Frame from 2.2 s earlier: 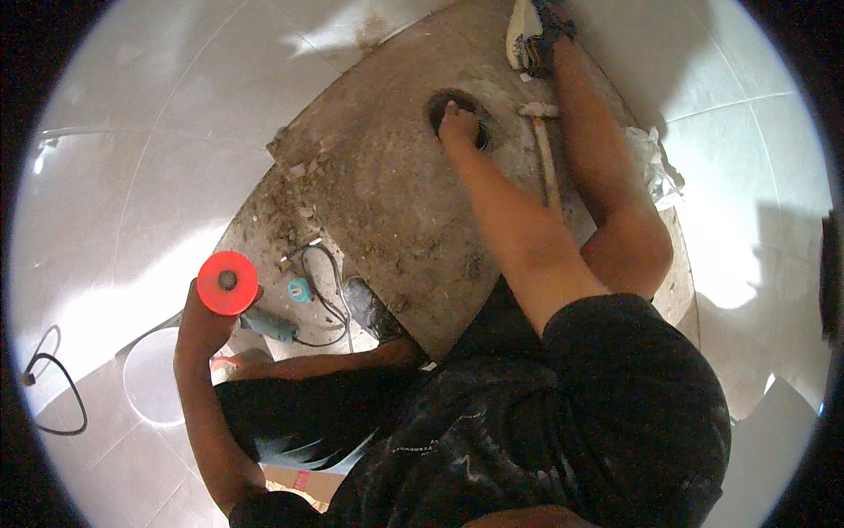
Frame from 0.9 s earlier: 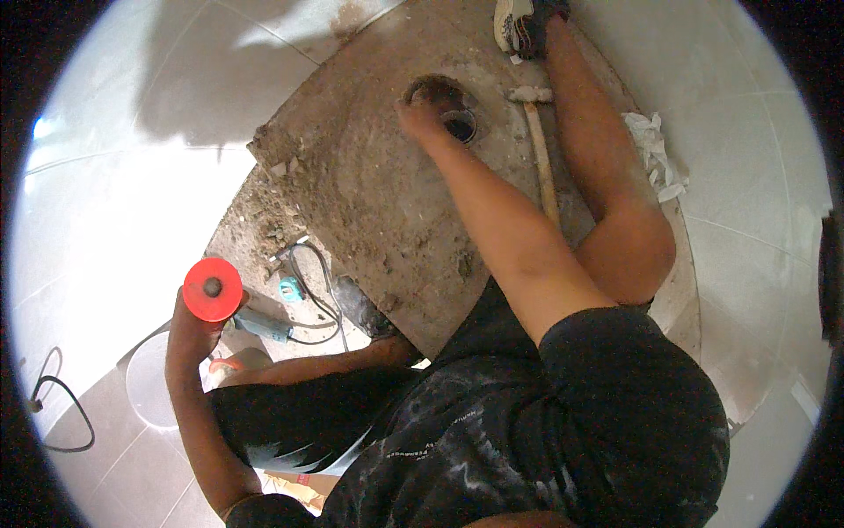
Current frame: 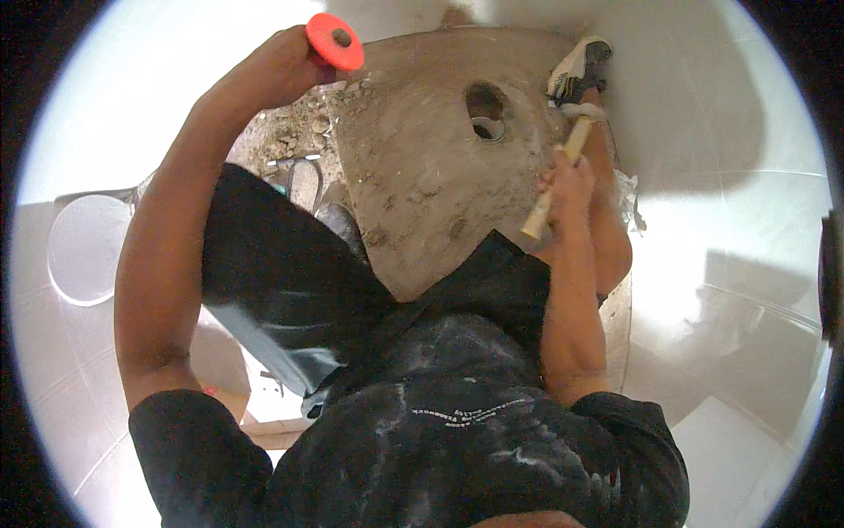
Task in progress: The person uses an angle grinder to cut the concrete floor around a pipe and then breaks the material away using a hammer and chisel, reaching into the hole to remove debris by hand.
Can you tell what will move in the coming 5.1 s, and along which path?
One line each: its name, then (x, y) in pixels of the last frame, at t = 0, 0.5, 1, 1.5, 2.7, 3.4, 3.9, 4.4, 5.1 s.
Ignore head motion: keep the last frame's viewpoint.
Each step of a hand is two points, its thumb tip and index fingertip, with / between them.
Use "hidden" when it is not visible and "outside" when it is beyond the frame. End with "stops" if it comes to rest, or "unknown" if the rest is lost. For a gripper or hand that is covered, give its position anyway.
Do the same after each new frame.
chisel with red-orange hand guard: (331, 46) (321, 41) (324, 52) (317, 48) (313, 36) (486, 59) (495, 81) (497, 85) (498, 96)
hammer with wooden handle: (563, 166) (725, 251) (696, 281) (582, 212) (561, 165) (552, 164) (554, 169) (560, 131) (536, 111)
left hand: (337, 69)/(332, 54) (320, 59)/(321, 48) (325, 56)/(321, 54) (318, 71)/(311, 54) (331, 46)/(316, 48) (505, 75)/(492, 63) (511, 93)/(502, 76) (507, 97)/(503, 84) (507, 100)/(506, 87)
right hand: (555, 150)/(560, 154) (758, 219)/(736, 212) (712, 251)/(702, 209) (574, 164)/(569, 166) (569, 144)/(555, 139) (554, 146)/(546, 144) (547, 149)/(548, 154) (555, 137)/(556, 143) (543, 123)/(552, 125)

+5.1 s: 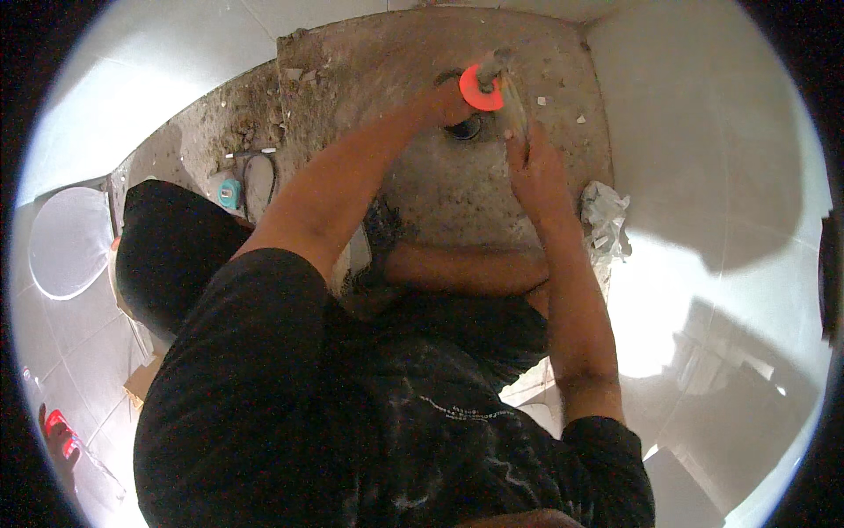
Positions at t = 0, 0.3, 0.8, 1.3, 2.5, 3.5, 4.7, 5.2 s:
chisel with red-orange hand guard: (480, 90) (462, 55) (522, 128) (508, 126) (504, 111) (499, 101) (514, 113) (511, 110)
hammer with wooden handle: (516, 116) (556, 160) (569, 198) (556, 181) (545, 161) (594, 163) (583, 144) (580, 141)
left hand: (489, 96)/(490, 80) (481, 68)/(476, 53) (521, 139)/(526, 117) (509, 141)/(517, 119) (510, 128)/(515, 108) (508, 108)/(507, 88) (523, 122)/(523, 96) (522, 119)/(524, 100)
right hand: (522, 133)/(535, 135) (548, 161)/(548, 170) (574, 197)/(560, 197) (560, 179)/(553, 182) (555, 178)/(561, 174) (576, 169)/(561, 175) (573, 149)/(561, 161) (559, 157)/(560, 162)

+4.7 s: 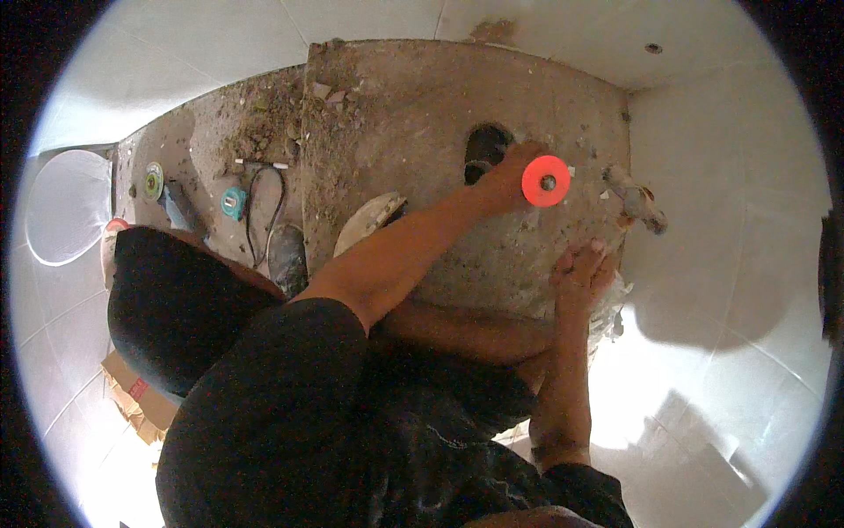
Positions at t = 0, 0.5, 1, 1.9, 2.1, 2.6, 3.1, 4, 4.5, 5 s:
chisel with red-orange hand guard: (542, 181) (540, 177) (521, 108) (110, 233) (100, 241) (108, 253) (73, 217) (76, 209) (80, 204) (98, 175)
hammer with wooden handle: (607, 244) (604, 237) (598, 209) (580, 255) stops
left hand: (549, 191)/(555, 165) (549, 189)/(556, 169) (540, 121)/(538, 104) (123, 237)/(117, 205) (125, 242)/(119, 209) (137, 251)/(134, 220) (94, 217)/(84, 193) (110, 191)/(105, 185) (116, 187)/(108, 191) (133, 173)/(127, 174)
right hand: (595, 240)/(579, 247) (578, 242)/(576, 245) (587, 215)/(598, 214) (478, 145)/(479, 149) (463, 146)/(470, 148) (477, 159)/(485, 155) (488, 159)/(495, 148) (471, 133)/(478, 138) (464, 132)/(480, 128) (463, 135)/(467, 130)

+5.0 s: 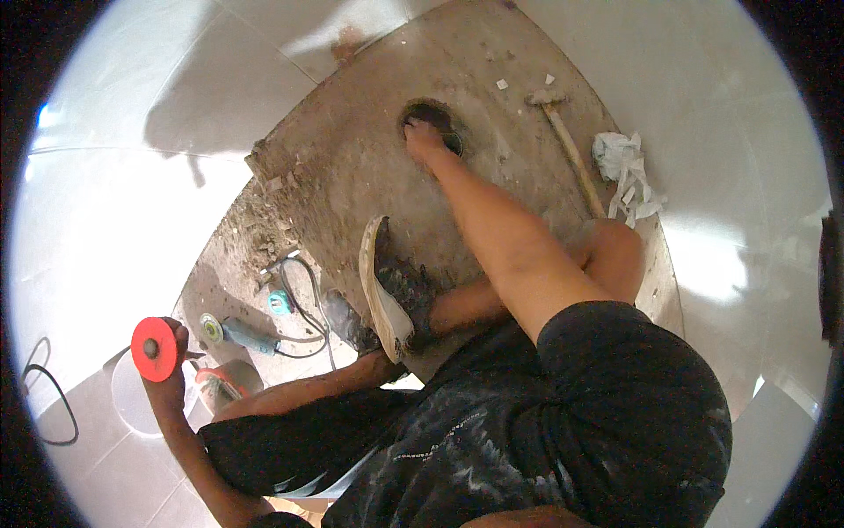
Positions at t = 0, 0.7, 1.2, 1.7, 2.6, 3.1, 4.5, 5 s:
chisel with red-orange hand guard: (156, 350) (161, 357) (163, 352) (165, 353) (165, 352) (165, 363) (173, 352) (173, 362)
left hand: (179, 334)/(175, 338) (186, 339)/(179, 339) (189, 341)/(182, 337) (191, 339)/(183, 335) (193, 335)/(187, 333) (191, 345)/(184, 342) (200, 345)/(192, 338) (197, 354)/(190, 344)
right hand: (399, 134)/(401, 127) (394, 122)/(400, 123) (401, 120)/(411, 121) (407, 123)/(412, 124) (391, 127)/(403, 123) (404, 145)/(393, 131) (409, 149)/(410, 138) (448, 103)/(449, 93)

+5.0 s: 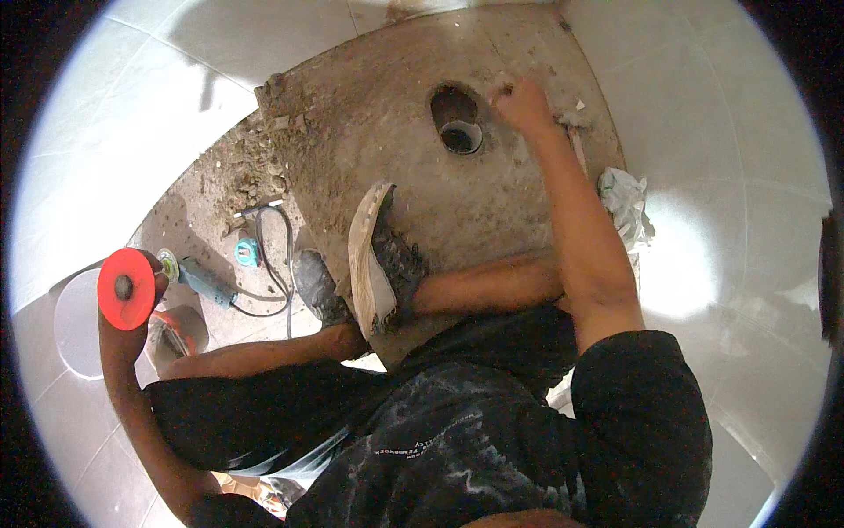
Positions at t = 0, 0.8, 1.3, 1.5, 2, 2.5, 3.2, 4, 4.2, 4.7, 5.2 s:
chisel with red-orange hand guard: (128, 288) (293, 166) (338, 121) (334, 132) (352, 147) stops
left hand: (158, 284)/(151, 270) (299, 180)/(303, 161) (338, 132)/(323, 107) (338, 142)/(317, 118) (433, 145)/(438, 141) (438, 149)/(433, 149) unknown
right hand: (493, 96)/(496, 87) (554, 111)/(566, 113) (556, 112)/(562, 112) (553, 111)/(560, 111) (560, 115)/(564, 116) (553, 116)/(558, 117) (551, 118)/(554, 120) (549, 120)/(552, 120) (552, 117)/(556, 120) (549, 112)/(553, 117) (547, 101)/(548, 106)

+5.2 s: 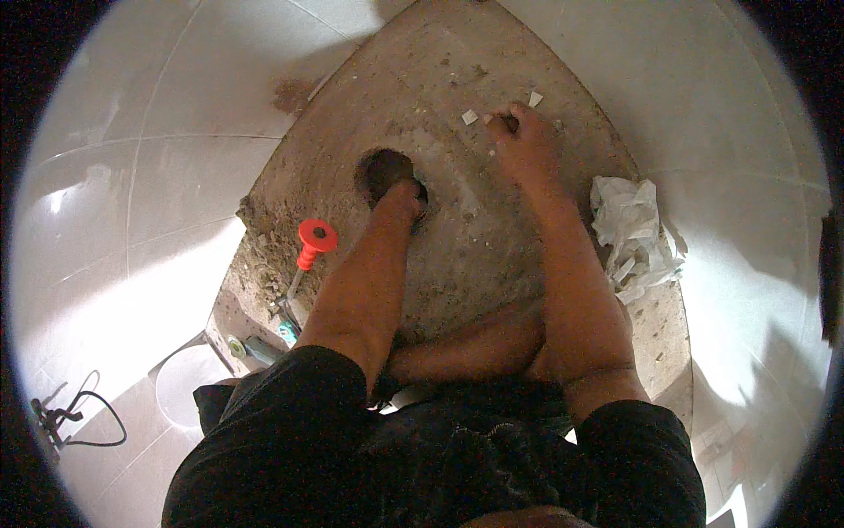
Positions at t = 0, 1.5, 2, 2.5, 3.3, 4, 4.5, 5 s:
right hand: (486, 117)/(495, 119) (511, 114)/(522, 111) (501, 120)/(511, 119) (497, 123)/(507, 123) (499, 132)/(503, 130) (490, 130)/(495, 129) (490, 122)/(499, 125) (501, 104)/(504, 110)

